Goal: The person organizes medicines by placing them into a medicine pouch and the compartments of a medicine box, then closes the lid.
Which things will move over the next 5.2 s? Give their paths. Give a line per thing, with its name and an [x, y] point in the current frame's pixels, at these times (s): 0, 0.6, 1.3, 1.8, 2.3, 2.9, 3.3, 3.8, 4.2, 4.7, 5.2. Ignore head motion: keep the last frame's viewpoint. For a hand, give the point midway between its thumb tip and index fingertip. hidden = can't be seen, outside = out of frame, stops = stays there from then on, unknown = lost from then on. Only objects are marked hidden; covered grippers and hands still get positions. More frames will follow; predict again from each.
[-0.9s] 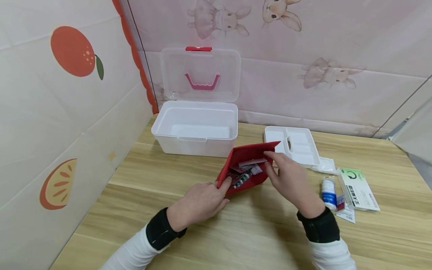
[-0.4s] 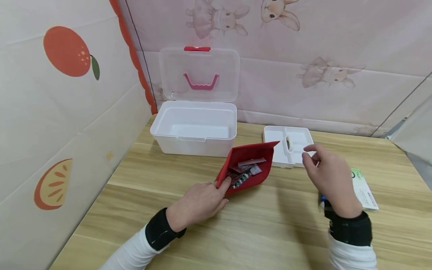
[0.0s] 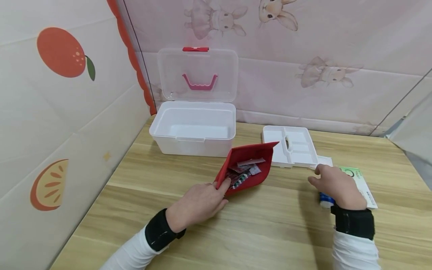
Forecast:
white medicine bottle with blue label: [326, 198] [326, 196] [318, 194] [315, 183] [313, 157] [264, 169] [245, 171] [242, 172] [244, 172] [246, 168] [253, 161]
right hand: [309, 176] [318, 178] [315, 178] [310, 169] [316, 142] [258, 170] [242, 170] [240, 170] [241, 173] [233, 206] [229, 196]

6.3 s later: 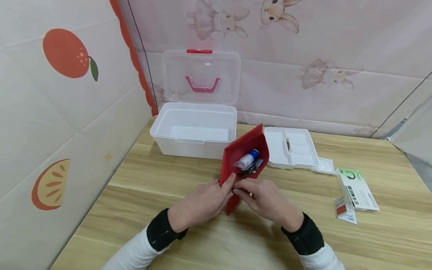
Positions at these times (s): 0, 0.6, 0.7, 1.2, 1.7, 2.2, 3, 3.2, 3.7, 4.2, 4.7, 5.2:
left hand: [232, 186] [233, 184] [233, 184] [230, 184] [231, 186] [231, 187] [233, 190] [233, 192] [234, 194] [234, 194] stops
right hand: [230, 192] [231, 190] [231, 189] [235, 184] [235, 182] [236, 179] [240, 175] [241, 174] [246, 172] [247, 170] [250, 169] [254, 166]

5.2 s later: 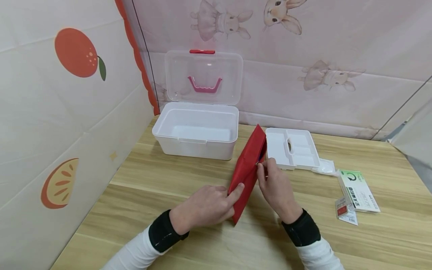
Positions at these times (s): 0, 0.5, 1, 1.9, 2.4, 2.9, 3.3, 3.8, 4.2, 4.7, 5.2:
red zippered medicine pouch: [248, 171] [248, 173] [249, 175] [250, 177] [251, 178] [252, 180] [253, 180] [253, 181] [253, 181] [254, 180] [257, 180]
left hand: [236, 197] [236, 200] [237, 202] [237, 206] [237, 209] [237, 212] [237, 213] [237, 215] [236, 214] [233, 208] [232, 207]
right hand: [256, 166] [258, 166] [261, 165] [263, 163] [265, 163] [268, 162] [269, 162] [271, 161] [272, 160] [278, 157] [286, 155]

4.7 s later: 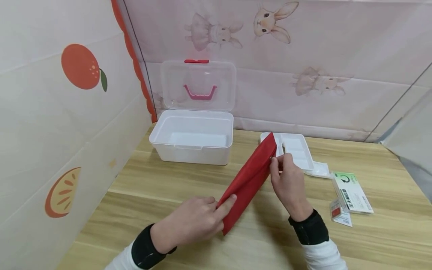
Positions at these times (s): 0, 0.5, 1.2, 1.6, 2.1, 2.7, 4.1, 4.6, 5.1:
red zippered medicine pouch: [248, 182] [250, 182] [254, 185] [257, 186] [260, 190] [270, 198] [258, 237] [259, 229] [229, 148]
left hand: [227, 210] [225, 209] [227, 215] [229, 218] [234, 229] [252, 254] [230, 225] [223, 209] [187, 152]
right hand: [271, 160] [278, 157] [288, 155] [292, 153] [292, 152] [299, 148] [247, 191] [255, 170] [261, 166]

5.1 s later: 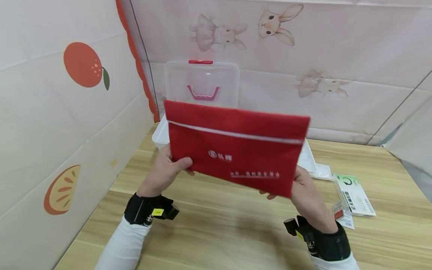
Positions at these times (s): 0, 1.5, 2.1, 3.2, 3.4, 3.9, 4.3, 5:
red zippered medicine pouch: [234, 149] [198, 119] [198, 123] [198, 130] [198, 130] [201, 132] stops
left hand: [191, 152] [174, 120] [171, 123] [169, 126] [171, 127] [176, 127] [180, 135] [180, 118]
right hand: [265, 167] [257, 174] [254, 175] stops

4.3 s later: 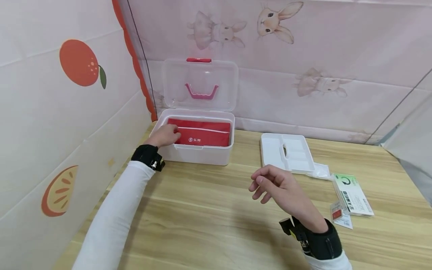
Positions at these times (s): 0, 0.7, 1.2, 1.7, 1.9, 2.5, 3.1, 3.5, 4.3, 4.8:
white compartment tray: [287, 153] [287, 153] [287, 153] [287, 153] [287, 153] [287, 153] [285, 153] [285, 153] [278, 153] [276, 155]
left hand: [177, 134] [178, 117] [249, 175] [259, 164] [260, 166] [262, 168] [263, 171] [263, 171] [253, 163] [249, 166]
right hand: [251, 179] [257, 173] [284, 163] [293, 164] [287, 167] [282, 172] [279, 174] [278, 176] [269, 178] [299, 160]

